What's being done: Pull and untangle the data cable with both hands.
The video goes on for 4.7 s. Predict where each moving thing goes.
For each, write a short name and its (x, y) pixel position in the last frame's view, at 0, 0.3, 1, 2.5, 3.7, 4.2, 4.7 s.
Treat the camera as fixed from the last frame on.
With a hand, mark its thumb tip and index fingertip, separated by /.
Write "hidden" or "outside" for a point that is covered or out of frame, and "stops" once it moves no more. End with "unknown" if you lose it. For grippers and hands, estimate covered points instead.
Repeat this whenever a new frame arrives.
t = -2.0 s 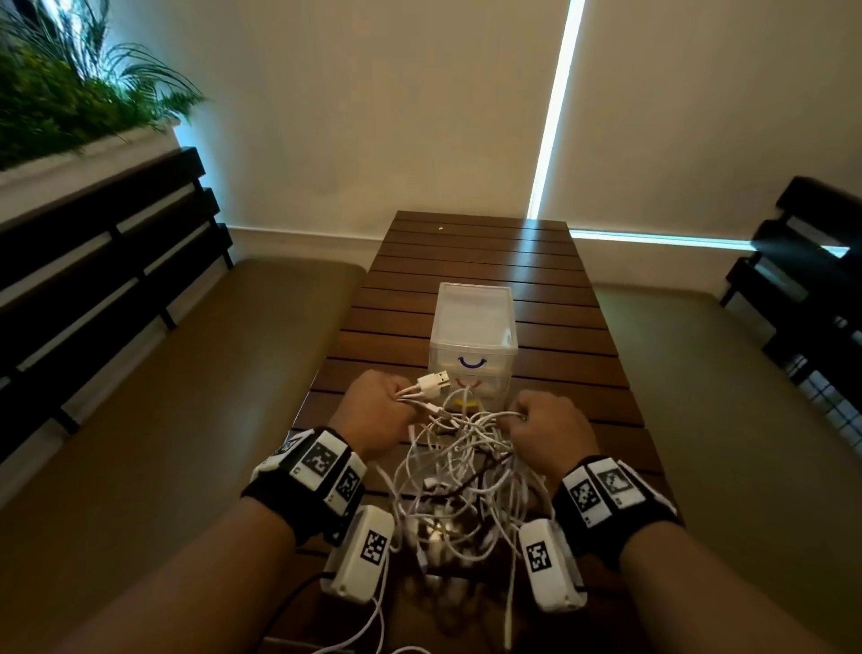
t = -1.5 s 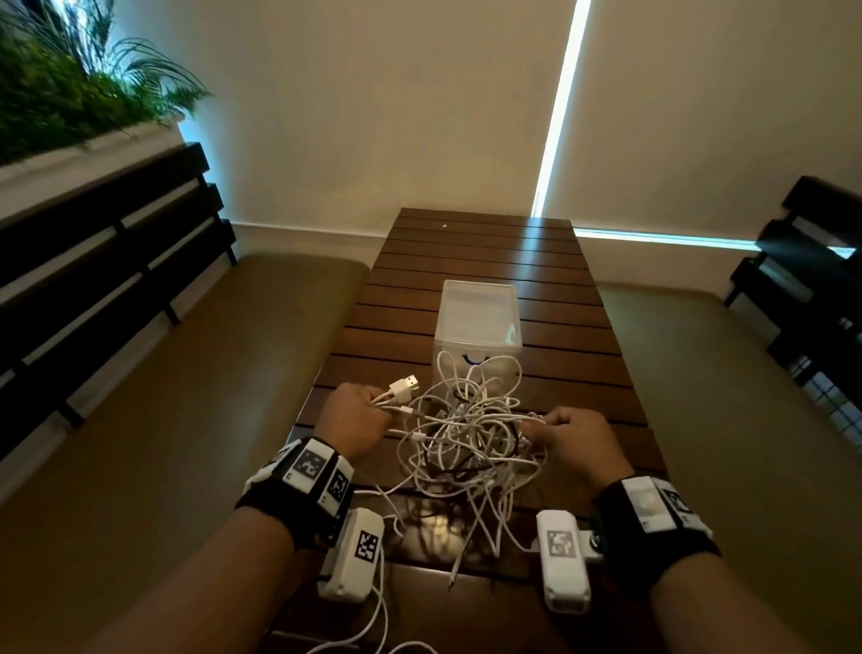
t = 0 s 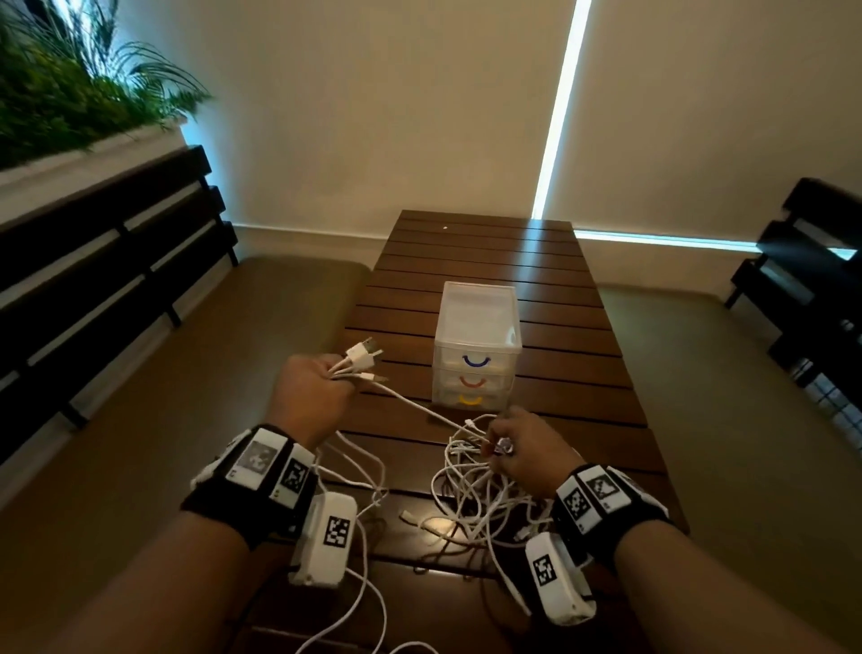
tangled pile of data cables: (478, 492) (456, 505) (466, 480) (449, 504) (440, 517) (438, 528) (465, 504)
bunch of white USB cables: (352, 363) (434, 403) (408, 408) (394, 391) (254, 307) (265, 417) (255, 319)
left hand: (360, 380)/(368, 382) (424, 415)/(430, 415) (414, 428)/(411, 440) (401, 415)/(403, 416) (283, 320)/(274, 331) (284, 432)/(263, 445) (282, 333)/(268, 358)
right hand: (483, 461)/(482, 457) (458, 439)/(456, 439) (516, 434)/(517, 429) (463, 445)/(462, 449) (430, 438)/(428, 438) (358, 481)/(349, 470) (425, 528)/(418, 494)

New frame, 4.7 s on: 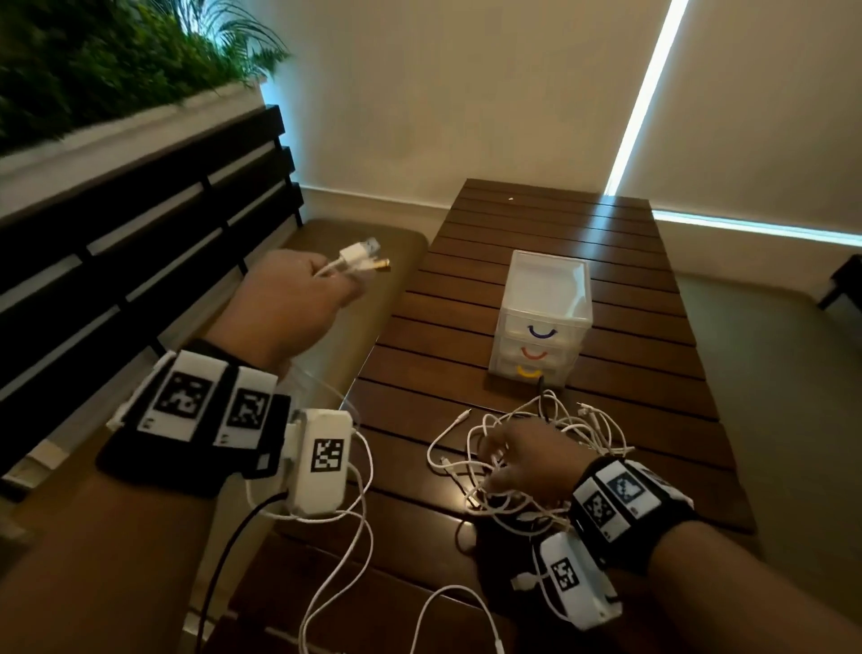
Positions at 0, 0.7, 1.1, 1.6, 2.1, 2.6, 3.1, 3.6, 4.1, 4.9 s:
tangled pile of data cables: (525, 465) (480, 483) (480, 483) (480, 483) (480, 483) (480, 483) (480, 483) (480, 483) (533, 454) (531, 483)
bunch of white USB cables: (347, 262) (279, 168) (432, 308) (364, 262) (189, 158) (193, 201) (331, 293) (406, 370) (443, 388) (501, 389)
left hand: (371, 277)/(355, 300) (310, 170)/(276, 210) (438, 321)/(422, 323) (387, 265)/(381, 285) (190, 112)/(195, 185) (198, 182)/(205, 228) (342, 283)/(342, 307) (410, 379)/(404, 361) (458, 410)/(451, 420) (528, 403)/(533, 413)
right hand: (482, 483)/(476, 451) (419, 393)/(418, 405) (427, 354)/(425, 361) (438, 347)/(442, 348) (405, 382)/(413, 389) (351, 348)/(344, 352) (368, 455)/(361, 455) (530, 395)/(523, 390) (564, 585)/(551, 564) (506, 438)/(508, 435)

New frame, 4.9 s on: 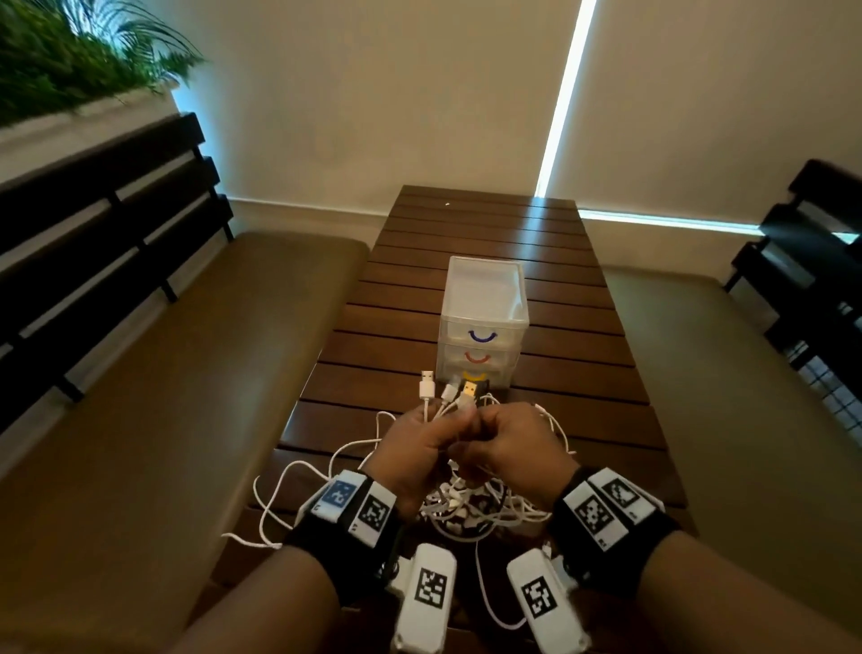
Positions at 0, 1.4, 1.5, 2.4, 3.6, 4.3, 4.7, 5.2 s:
tangled pile of data cables: (471, 502) (476, 459) (484, 461) (485, 465) (490, 466) (495, 446) (480, 455) (455, 475)
bunch of white USB cables: (444, 399) (450, 383) (447, 364) (459, 362) (433, 321) (488, 301) (450, 329) (358, 303)
left hand: (471, 411)/(477, 420) (455, 396)/(444, 410) (464, 390)/(464, 386) (471, 371)/(468, 391) (423, 317)/(416, 328) (488, 300)/(480, 292) (441, 329)/(436, 344) (372, 319)/(355, 332)
right hand: (453, 449)/(455, 446) (481, 393)/(490, 407) (487, 403)/(496, 414) (474, 376)/(459, 372) (505, 396)/(504, 401) (483, 344)/(474, 349) (483, 355)/(483, 360) (433, 393)/(438, 405)

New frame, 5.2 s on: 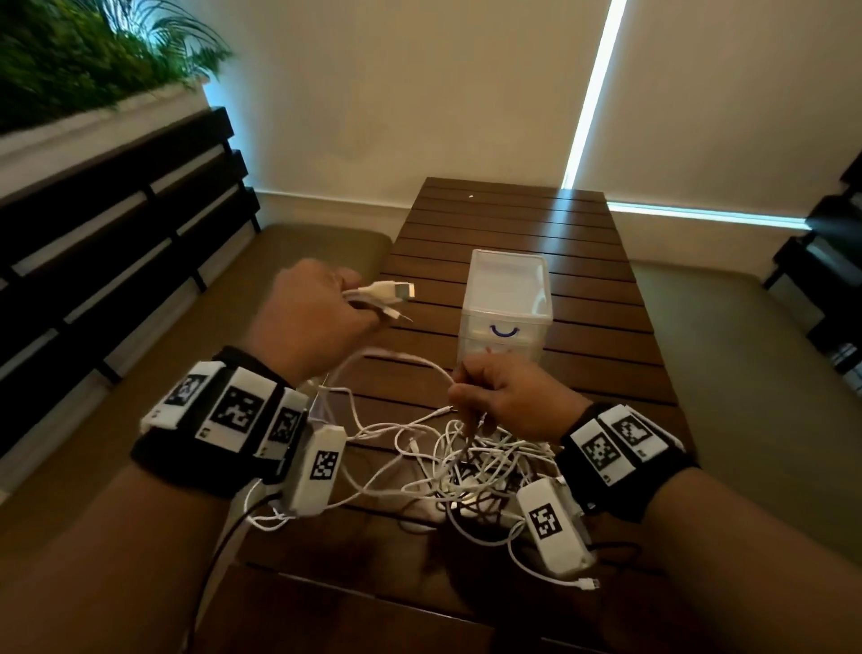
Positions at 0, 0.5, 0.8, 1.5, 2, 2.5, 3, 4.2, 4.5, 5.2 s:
tangled pile of data cables: (471, 472) (465, 482) (516, 446) (486, 453) (484, 451) (495, 453) (487, 439) (489, 462) (485, 455) (478, 446)
bunch of white USB cables: (377, 297) (321, 278) (318, 302) (398, 368) (429, 384) (479, 436) (449, 392) (417, 329) (390, 309) (442, 336)
left hand: (391, 312)/(374, 325) (320, 272)/(308, 284) (313, 299)/(303, 321) (396, 364)/(378, 382) (430, 381)/(409, 395) (475, 441)/(477, 451) (468, 406)/(462, 415) (433, 330)/(439, 362) (405, 301)/(418, 337) (465, 347)/(459, 360)
right hand: (451, 388)/(456, 400) (430, 397)/(433, 387) (431, 486)/(424, 487) (498, 479)/(492, 476) (503, 460)/(504, 470) (509, 452)/(505, 462) (512, 423)/(512, 415) (468, 441)/(472, 457) (474, 438)/(474, 443) (487, 420)/(489, 424)

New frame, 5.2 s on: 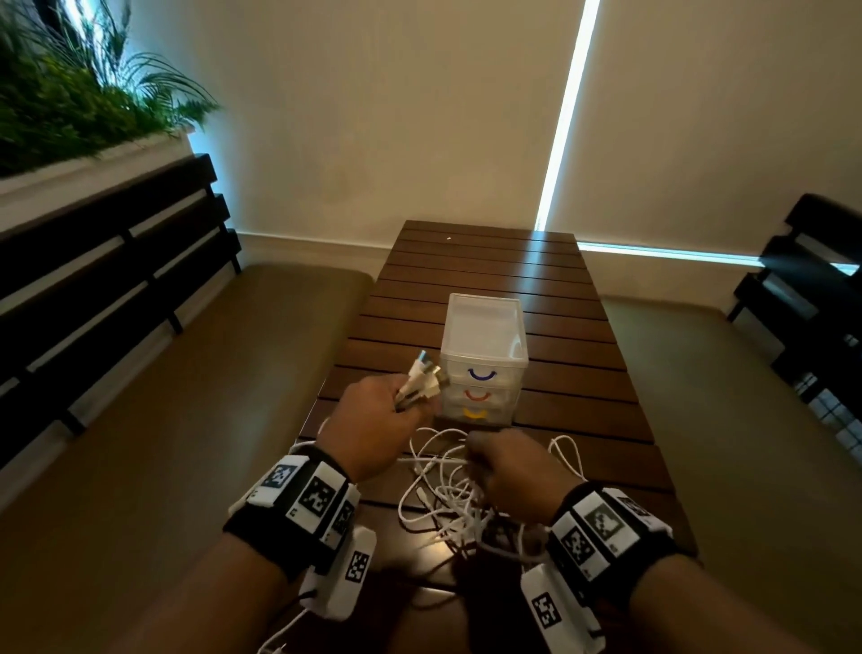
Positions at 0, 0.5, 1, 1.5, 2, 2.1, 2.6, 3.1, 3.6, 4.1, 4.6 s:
tangled pile of data cables: (458, 496) (487, 502) (462, 508) (465, 497) (464, 527) (456, 533) (467, 502) (460, 512) (450, 501) (450, 499) (452, 510)
bunch of white USB cables: (419, 386) (426, 338) (434, 415) (416, 398) (361, 349) (350, 354) (360, 370) (416, 390) (412, 369) (402, 369) (421, 382)
left hand: (441, 397)/(436, 410) (446, 358)/(439, 391) (448, 437)/(443, 442) (429, 418)/(427, 430) (384, 359)/(383, 365) (373, 361)/(370, 367) (377, 396)/(378, 389) (420, 404)/(419, 419) (441, 394)/(434, 402) (392, 379)/(386, 396) (424, 399)/(419, 409)
right hand: (466, 468)/(468, 473) (495, 506)/(490, 504) (455, 474)/(446, 465) (493, 465)/(484, 468) (469, 477)/(463, 485) (469, 504)/(462, 502) (482, 447)/(485, 447) (468, 471)/(474, 478) (457, 437)/(469, 449) (459, 468)/(456, 474) (465, 467)/(464, 463)

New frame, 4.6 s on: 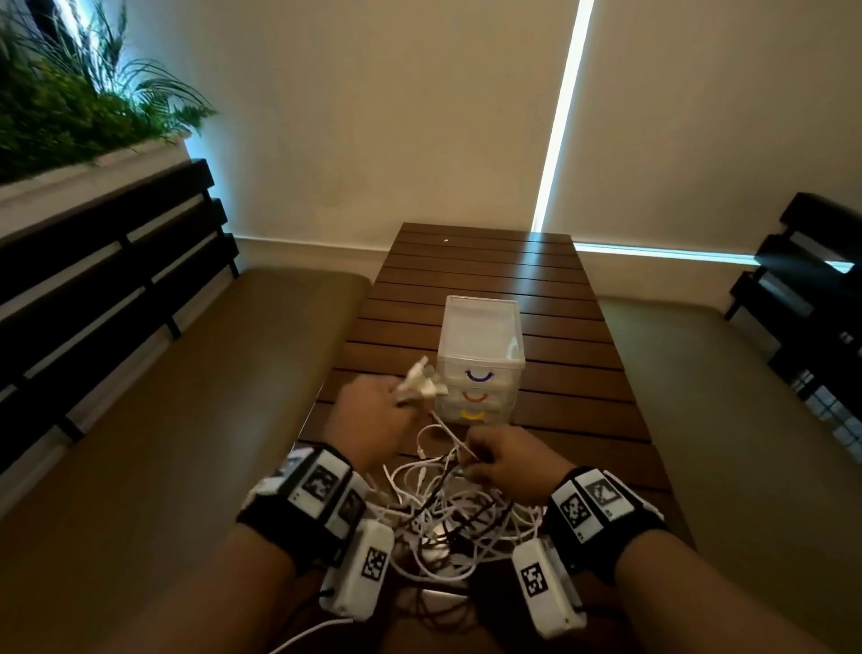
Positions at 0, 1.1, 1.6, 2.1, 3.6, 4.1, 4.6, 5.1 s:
tangled pile of data cables: (451, 512) (463, 499) (458, 507) (458, 497) (461, 528) (459, 529) (463, 522) (483, 522)
bunch of white USB cables: (419, 384) (385, 347) (420, 362) (437, 392) (278, 333) (204, 286) (374, 410) (413, 450)
left hand: (422, 401)/(417, 412) (382, 359)/(382, 367) (421, 379)/(427, 382) (444, 407)/(439, 421) (278, 333)/(268, 356) (206, 290)/(196, 303) (378, 426)/(371, 443) (425, 467)/(417, 482)
right hand: (463, 469)/(463, 466) (482, 432)/(481, 443) (471, 457)/(472, 464) (456, 421)/(453, 424) (481, 456)/(484, 456) (488, 466)/(490, 467) (478, 567)/(482, 561) (447, 581)/(460, 553)

